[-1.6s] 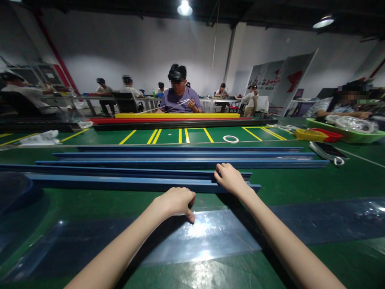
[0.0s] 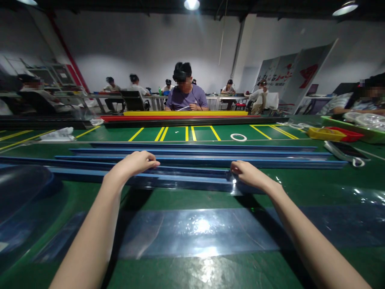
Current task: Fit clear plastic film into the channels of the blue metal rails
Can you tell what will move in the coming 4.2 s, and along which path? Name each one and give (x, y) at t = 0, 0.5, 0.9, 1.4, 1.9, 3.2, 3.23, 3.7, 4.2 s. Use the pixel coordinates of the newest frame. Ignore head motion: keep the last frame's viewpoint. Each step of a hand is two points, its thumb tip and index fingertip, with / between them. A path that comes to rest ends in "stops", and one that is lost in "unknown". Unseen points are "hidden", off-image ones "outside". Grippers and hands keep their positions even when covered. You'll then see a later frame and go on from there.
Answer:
left hand: (160, 163)/(154, 169) (151, 161)/(139, 166) (184, 168)/(181, 166) (199, 177)/(198, 167) (178, 173)/(178, 166) (194, 175)/(195, 163) (196, 176)/(197, 164) (186, 178)/(188, 168) (200, 179)/(201, 168)
right hand: (238, 172)/(233, 174) (230, 169)/(227, 171) (224, 168)/(223, 169) (222, 169)/(221, 169) (219, 171)/(220, 173) (213, 177)/(214, 175) (212, 177)/(213, 175) (220, 175)/(220, 171) (213, 181)/(213, 173)

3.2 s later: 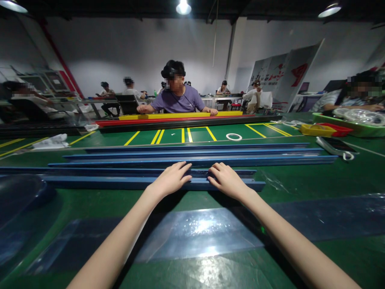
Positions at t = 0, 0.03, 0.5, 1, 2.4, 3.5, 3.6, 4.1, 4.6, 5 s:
left hand: (190, 176)/(190, 165) (192, 177)/(193, 165) (182, 179)/(184, 169) (196, 180)/(197, 168) (184, 178)/(184, 170) (197, 182)/(197, 170) (195, 183)/(195, 170) (194, 180)/(194, 169) (194, 181)/(194, 171) (209, 187)/(209, 179)
right hand: (209, 177)/(210, 175) (208, 178)/(209, 175) (216, 175)/(216, 171) (209, 181)/(209, 173) (218, 183)/(217, 171) (211, 184)/(208, 171) (213, 183)/(210, 171) (210, 185)/(209, 173) (214, 183)/(212, 173) (244, 156)/(245, 163)

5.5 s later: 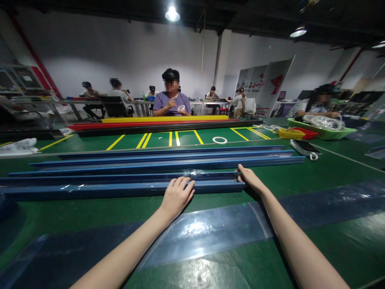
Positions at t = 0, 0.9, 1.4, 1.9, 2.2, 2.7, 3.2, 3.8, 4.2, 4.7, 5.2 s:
left hand: (193, 189)/(196, 183) (193, 189)/(194, 182) (191, 187)/(191, 180) (192, 188)/(194, 183) (191, 188)/(193, 183) (191, 187)/(192, 182) (191, 187)/(191, 184) (191, 187)/(192, 183) (192, 187)/(191, 184) (192, 188)/(189, 186) (192, 188)/(188, 188)
right hand: (237, 166)/(236, 176) (237, 167)/(230, 176) (231, 167)/(233, 178) (229, 175)/(236, 183) (227, 176)/(238, 182) stops

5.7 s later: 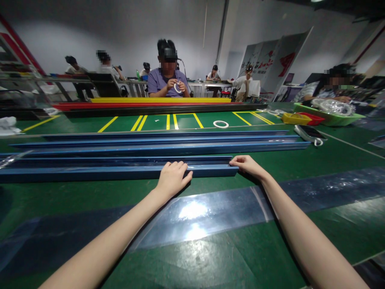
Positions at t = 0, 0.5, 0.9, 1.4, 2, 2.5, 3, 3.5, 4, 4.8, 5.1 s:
left hand: (191, 172)/(185, 173) (191, 172)/(184, 173) (191, 172)/(186, 171) (191, 172)/(184, 172) (191, 172)/(184, 172) (191, 172)/(184, 172) (187, 170)/(180, 169) (182, 172)/(178, 171) stops
right hand: (229, 163)/(232, 166) (229, 163)/(232, 166) (229, 163)/(232, 166) (230, 163)/(232, 166) (230, 163)/(231, 166) (230, 163)/(231, 166) (230, 163)/(232, 166) (230, 163)/(231, 166) (231, 163)/(232, 166) (230, 163)/(232, 166) (237, 153)/(236, 159)

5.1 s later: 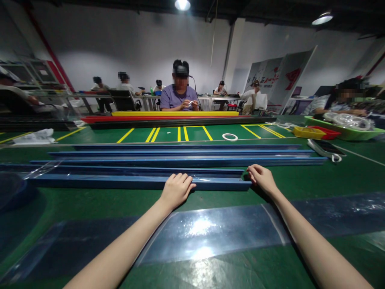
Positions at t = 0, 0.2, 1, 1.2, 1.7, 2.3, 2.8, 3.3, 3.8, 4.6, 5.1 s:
blue metal channel rail: (143, 178) (145, 178) (146, 178) (149, 179) (152, 179) stops
clear plastic film strip: (144, 173) (146, 173) (146, 173) (150, 174) (153, 173) stops
right hand: (248, 167)/(248, 174) (249, 162)/(248, 169) (208, 169)/(208, 173) (213, 169)/(212, 174) (218, 168)/(217, 170) (217, 171)/(220, 170) stops

